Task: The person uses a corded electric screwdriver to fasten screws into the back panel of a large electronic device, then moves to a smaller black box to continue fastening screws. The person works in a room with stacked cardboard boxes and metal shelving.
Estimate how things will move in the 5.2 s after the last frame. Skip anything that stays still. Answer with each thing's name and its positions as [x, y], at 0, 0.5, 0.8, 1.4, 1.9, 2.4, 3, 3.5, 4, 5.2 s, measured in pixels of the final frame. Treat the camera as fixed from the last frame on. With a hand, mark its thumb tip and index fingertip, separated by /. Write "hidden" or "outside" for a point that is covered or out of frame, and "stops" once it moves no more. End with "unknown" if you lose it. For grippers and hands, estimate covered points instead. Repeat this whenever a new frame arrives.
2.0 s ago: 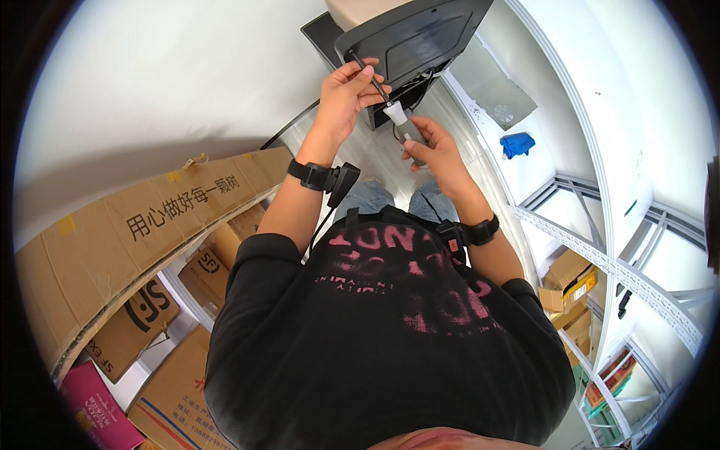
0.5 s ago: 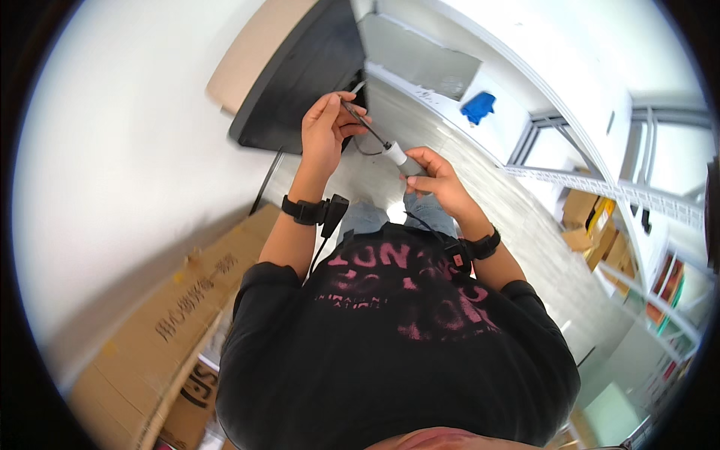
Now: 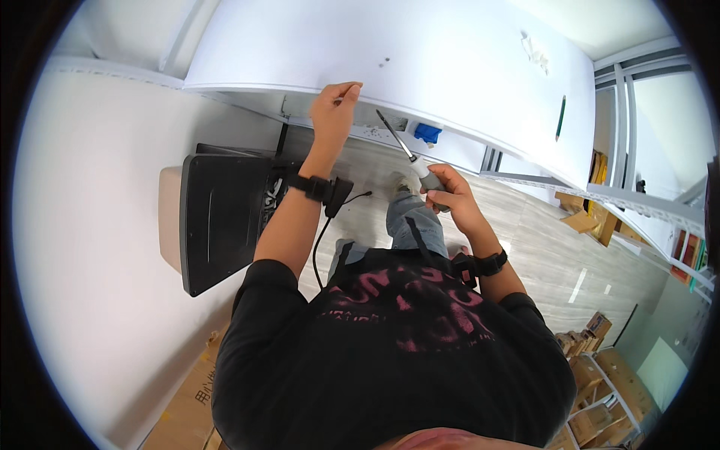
grey-handled screwdriver: [417, 165] [426, 139] [414, 130] [287, 228] [274, 274] stops
left hand: [356, 89]/[357, 86] [373, 74]/[372, 69] [367, 81]/[365, 68] [254, 240]/[254, 226] [243, 265]/[246, 256] [241, 262]/[242, 253] stops
right hand: [430, 194]/[425, 173] [441, 163]/[433, 143] [432, 154]/[422, 132] [307, 235]/[298, 222] [289, 287]/[288, 275] [285, 281]/[286, 276] [284, 277]/[285, 278] [284, 282]/[284, 273] [289, 281]/[286, 264] [287, 268]/[283, 275]

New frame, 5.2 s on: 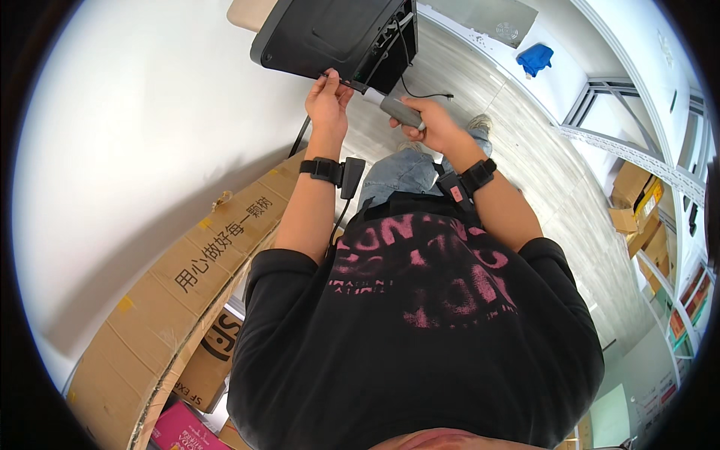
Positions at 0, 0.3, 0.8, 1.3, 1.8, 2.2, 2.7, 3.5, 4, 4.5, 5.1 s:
grey-handled screwdriver: [375, 97] [374, 96] [373, 97] [373, 97] [372, 99] [373, 97] [373, 99] [375, 99] [376, 100] [392, 114] [385, 108]
left hand: [333, 73]/[332, 73] [334, 72]/[333, 74] [332, 73]/[332, 74] [334, 74]/[333, 75] [334, 75]/[333, 72] [336, 75]/[334, 73] [334, 75]/[334, 71] [335, 76]/[335, 72] [336, 77]/[335, 74] [358, 94]/[361, 92] [351, 89]/[352, 87]
right hand: [404, 98]/[392, 108] [405, 98]/[391, 109] [404, 99]/[393, 108] [391, 109]/[390, 101] [392, 110]/[387, 104] [389, 113]/[390, 92] [390, 116]/[390, 102] [391, 119]/[391, 100] [393, 119]/[392, 104] [409, 123]/[409, 119] [408, 109]/[400, 115]

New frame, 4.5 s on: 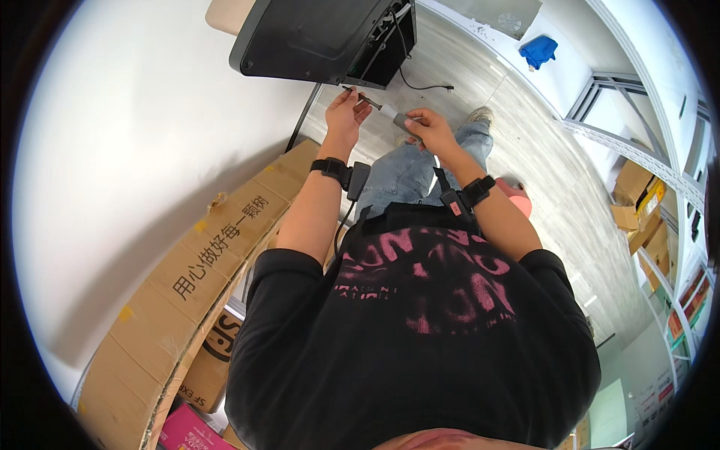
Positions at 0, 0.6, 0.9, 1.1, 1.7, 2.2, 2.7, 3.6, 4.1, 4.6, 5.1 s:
grey-handled screwdriver: [388, 111] [381, 105] [379, 105] [381, 106] [380, 105] [397, 104] [424, 95] [448, 16] [446, 14] [449, 8] [450, 7]
left hand: [353, 91]/[356, 89] [345, 86]/[346, 83] [345, 85]/[345, 85] [346, 85]/[346, 85] [343, 88]/[345, 85] [331, 89]/[318, 85] [325, 87]/[313, 86] outside outside outside outside
right hand: [406, 122]/[406, 117] [405, 106]/[397, 113] [399, 111]/[396, 111] [395, 121]/[399, 107] [394, 118]/[395, 107] [408, 121]/[411, 109] [432, 113]/[436, 103] [473, 26]/[463, 26] [471, 20]/[459, 23] [477, 13]/[464, 18] [467, 24]/[471, 9]

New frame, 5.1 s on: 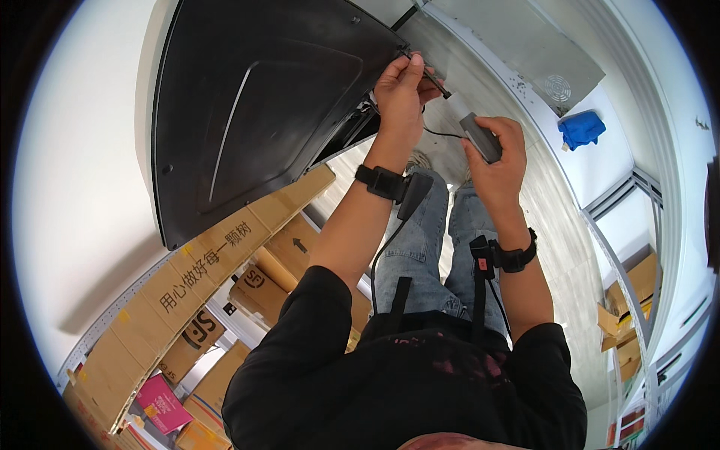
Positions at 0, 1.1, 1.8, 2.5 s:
right hand: [469, 140]/[483, 118] [470, 138]/[477, 114] [468, 124]/[477, 104] [463, 128]/[471, 109]

